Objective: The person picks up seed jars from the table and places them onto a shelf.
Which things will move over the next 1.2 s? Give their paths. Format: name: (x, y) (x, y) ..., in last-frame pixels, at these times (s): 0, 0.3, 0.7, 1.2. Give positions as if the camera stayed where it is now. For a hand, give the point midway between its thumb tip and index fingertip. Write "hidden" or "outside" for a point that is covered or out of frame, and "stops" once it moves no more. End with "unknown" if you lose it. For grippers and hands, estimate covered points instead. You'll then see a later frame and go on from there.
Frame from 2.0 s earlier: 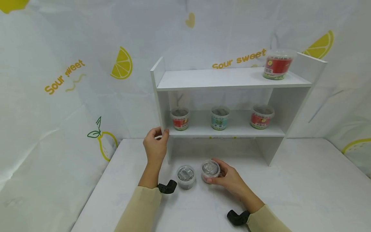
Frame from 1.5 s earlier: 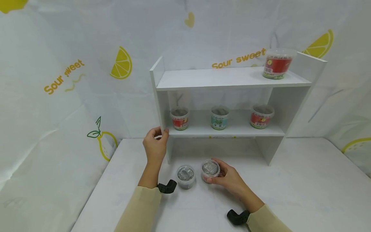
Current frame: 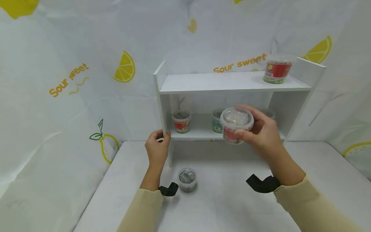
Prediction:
seed jar with red label: (237, 126) (240, 93) (237, 69) (232, 69)
right hand: (239, 119) (243, 87) (240, 62) (234, 59)

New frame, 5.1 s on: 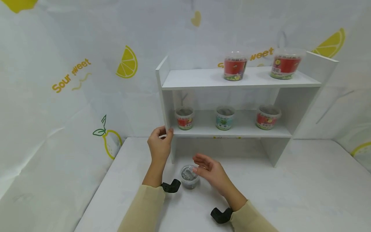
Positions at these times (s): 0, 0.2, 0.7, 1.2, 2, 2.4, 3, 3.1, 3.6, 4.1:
seed jar with teal label: (190, 177) (190, 177) (190, 176) (190, 176) (190, 176) (190, 176) (192, 172) (194, 168) (197, 122) (190, 66)
right hand: (199, 162) (196, 167) (194, 174) (195, 175) (194, 175) (194, 175) (196, 169) (197, 164) (201, 119) (191, 61)

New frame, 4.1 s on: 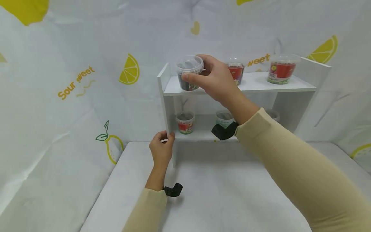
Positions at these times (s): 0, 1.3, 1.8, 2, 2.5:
right hand: (191, 68) (186, 69) (188, 64) (190, 63) (200, 120)

